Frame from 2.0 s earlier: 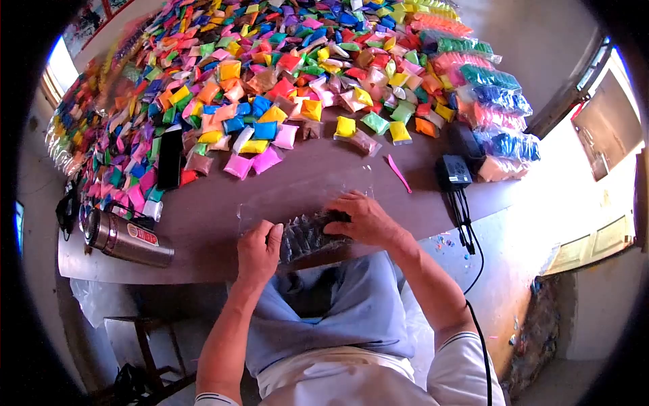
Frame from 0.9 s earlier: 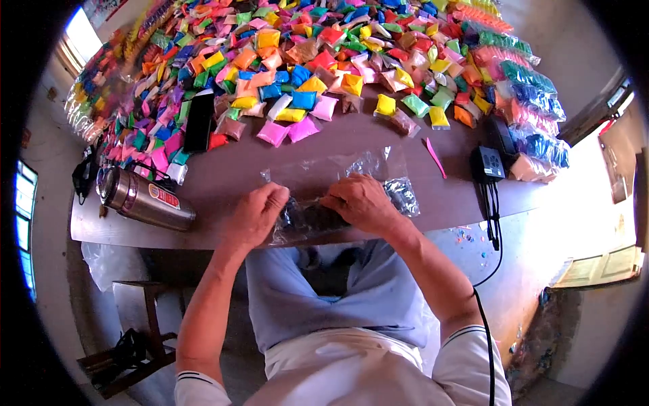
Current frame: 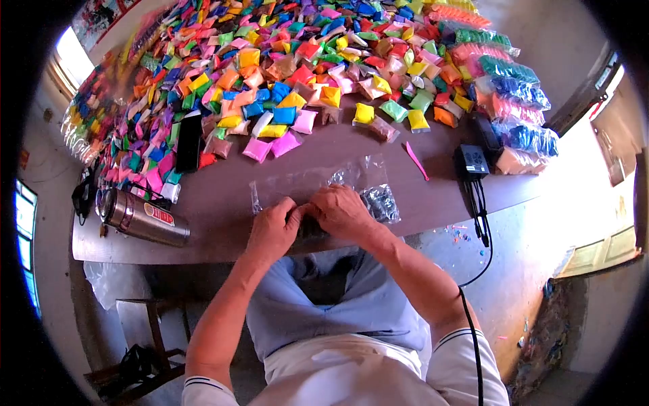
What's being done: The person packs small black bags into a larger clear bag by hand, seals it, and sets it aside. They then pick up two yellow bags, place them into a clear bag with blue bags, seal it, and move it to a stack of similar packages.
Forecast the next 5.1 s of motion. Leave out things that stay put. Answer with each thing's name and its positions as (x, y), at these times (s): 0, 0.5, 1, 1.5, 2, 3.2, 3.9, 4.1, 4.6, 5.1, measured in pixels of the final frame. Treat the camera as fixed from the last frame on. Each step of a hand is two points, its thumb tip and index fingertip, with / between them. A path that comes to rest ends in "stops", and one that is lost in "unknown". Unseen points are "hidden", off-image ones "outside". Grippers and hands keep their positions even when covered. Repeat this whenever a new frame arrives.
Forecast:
left hand: (299, 209)/(292, 212) (300, 206)/(291, 215) (312, 202)/(303, 203) (329, 211)/(320, 217) (330, 209)/(323, 211) (329, 213)/(325, 209) (318, 222)/(313, 219) (294, 212)/(288, 210) (268, 193)/(260, 192) (270, 210)/(266, 204)
right hand: (310, 209)/(316, 206) (335, 216)/(331, 206) (332, 220)/(329, 209) (394, 198)/(392, 179) (360, 221)/(365, 198) (328, 201)/(322, 194) (339, 215)/(337, 209) (338, 217)/(329, 209) (336, 221)/(319, 211) (335, 224)/(322, 214)

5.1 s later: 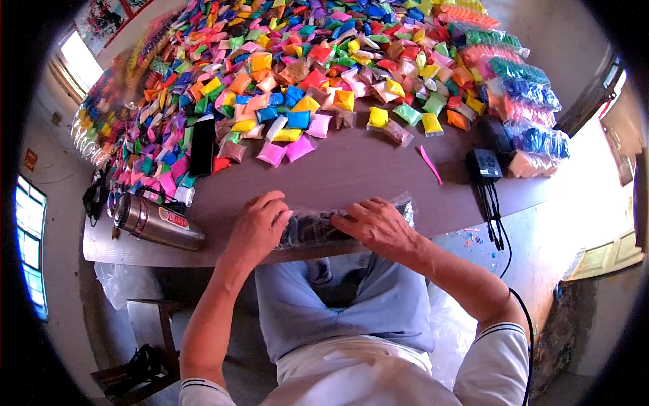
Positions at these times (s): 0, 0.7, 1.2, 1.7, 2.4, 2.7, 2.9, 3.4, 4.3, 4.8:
clear bag of black packets: (340, 225) (343, 225) (340, 226) (340, 229) (345, 231) (341, 228) (340, 226) (342, 229) (349, 221) (346, 200)
left hand: (286, 215)/(282, 209) (264, 237)/(260, 237) (260, 210)/(262, 212) (251, 217)/(253, 218) (275, 213)/(274, 210) (272, 212)/(271, 210) (270, 212)/(269, 209) (269, 213)/(270, 211) (273, 214)/(274, 213) (255, 211)/(263, 219)
right hand: (351, 229)/(338, 219) (351, 229)/(339, 219) (352, 229)/(338, 218) (351, 230)/(338, 217) (355, 230)/(341, 216) (362, 226)/(357, 217) (397, 215)/(401, 210) (408, 199)/(409, 213) (342, 246)/(340, 221) (361, 207)/(356, 192)

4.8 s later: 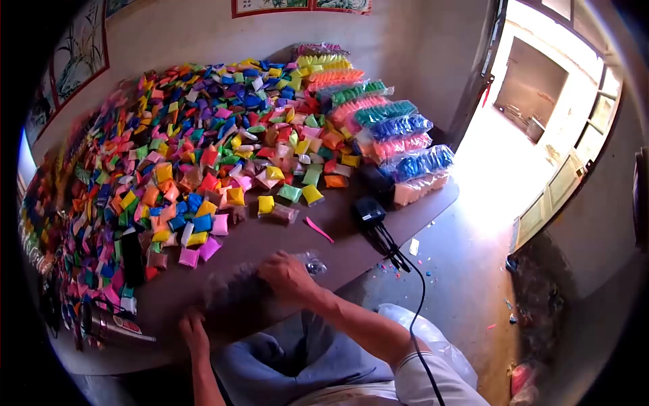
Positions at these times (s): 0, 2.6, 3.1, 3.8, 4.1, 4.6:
clear bag of black packets: (264, 281) hidden (371, 100) stops

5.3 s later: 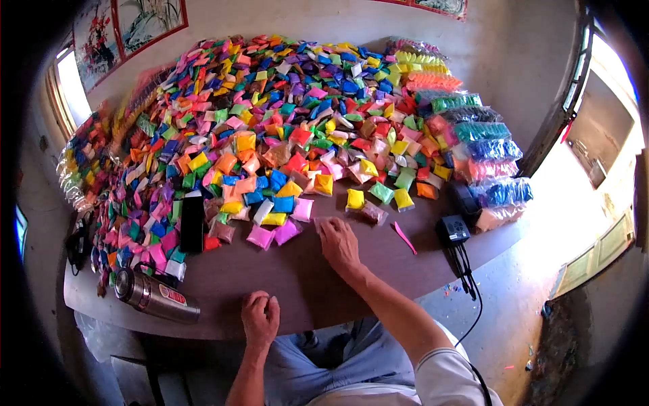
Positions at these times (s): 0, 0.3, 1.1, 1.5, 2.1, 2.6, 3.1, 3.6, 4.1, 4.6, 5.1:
small yellow packet: (355, 200) (355, 200) (351, 195) (329, 222) (283, 284) (275, 290) (279, 294) stops
small brown packet: (324, 225) (325, 246) (327, 215) stops
right hand: (323, 232)/(324, 225) (326, 258)/(327, 246) (347, 203)/(359, 193) (324, 231)/(328, 219) (283, 288)/(276, 288) (279, 287)/(272, 286) (275, 292)/(273, 292) (275, 296)/(272, 294) (285, 288)/(276, 288) (278, 297)/(277, 292) (276, 292)/(274, 294)

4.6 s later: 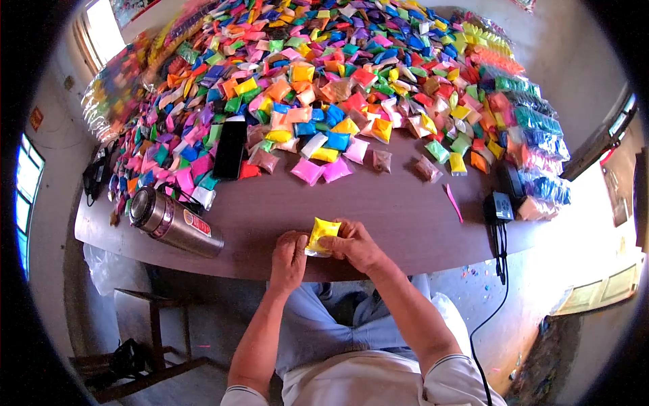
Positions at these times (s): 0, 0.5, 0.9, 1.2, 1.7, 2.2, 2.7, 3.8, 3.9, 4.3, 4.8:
small yellow packet: (322, 236) (321, 236) (320, 236) (321, 214) (288, 203) stops
small yellow packet: (324, 155) (324, 155) (324, 155) (324, 155) (324, 155) (320, 150) (337, 205) (312, 249) (313, 250) (319, 242) (325, 211)
left hand: (304, 239)/(307, 239) (309, 241)/(309, 239) (310, 242)/(311, 241) (312, 242)/(311, 245) (315, 246)/(312, 246) (316, 247)/(312, 248) (312, 245)/(312, 246) (309, 245)/(312, 243) (307, 244)/(310, 243) (313, 246)/(311, 239) (317, 246)/(313, 245)
right hand: (321, 238)/(319, 233) (319, 233)/(316, 235) (319, 235)/(315, 232) (319, 215)/(318, 209) (303, 181)/(307, 173) (325, 152)/(327, 148) (344, 198)/(335, 201) (322, 246)/(316, 234) (320, 247)/(316, 233) (320, 240)/(318, 237) (324, 212)/(331, 205)

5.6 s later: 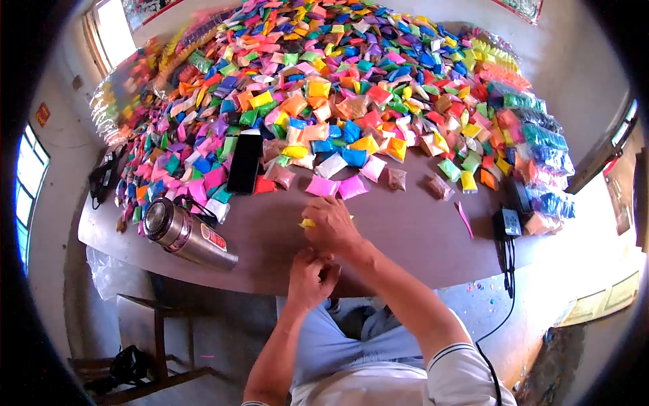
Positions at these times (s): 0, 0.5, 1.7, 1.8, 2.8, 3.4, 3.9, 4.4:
small yellow packet: (312, 219) (328, 223) stops
small yellow packet: (338, 219) (347, 225) stops
clear bag of blue packets: (552, 204) (552, 204) (552, 204) (552, 204) (547, 203) (562, 197) (569, 267) (434, 244)
left hand: (335, 267)/(330, 264) (336, 269)/(329, 270) (333, 265)/(326, 270) (332, 265)/(326, 270) (309, 256)/(304, 264) (307, 255)/(302, 264) (330, 256)/(324, 264) (364, 269)/(358, 272)
right hand: (309, 229)/(307, 215) (324, 236)/(325, 212) (426, 238)/(426, 234) (411, 305)/(410, 309) (558, 214)/(561, 184) (571, 206)/(577, 197) (568, 254)/(578, 238) (442, 253)/(446, 246)

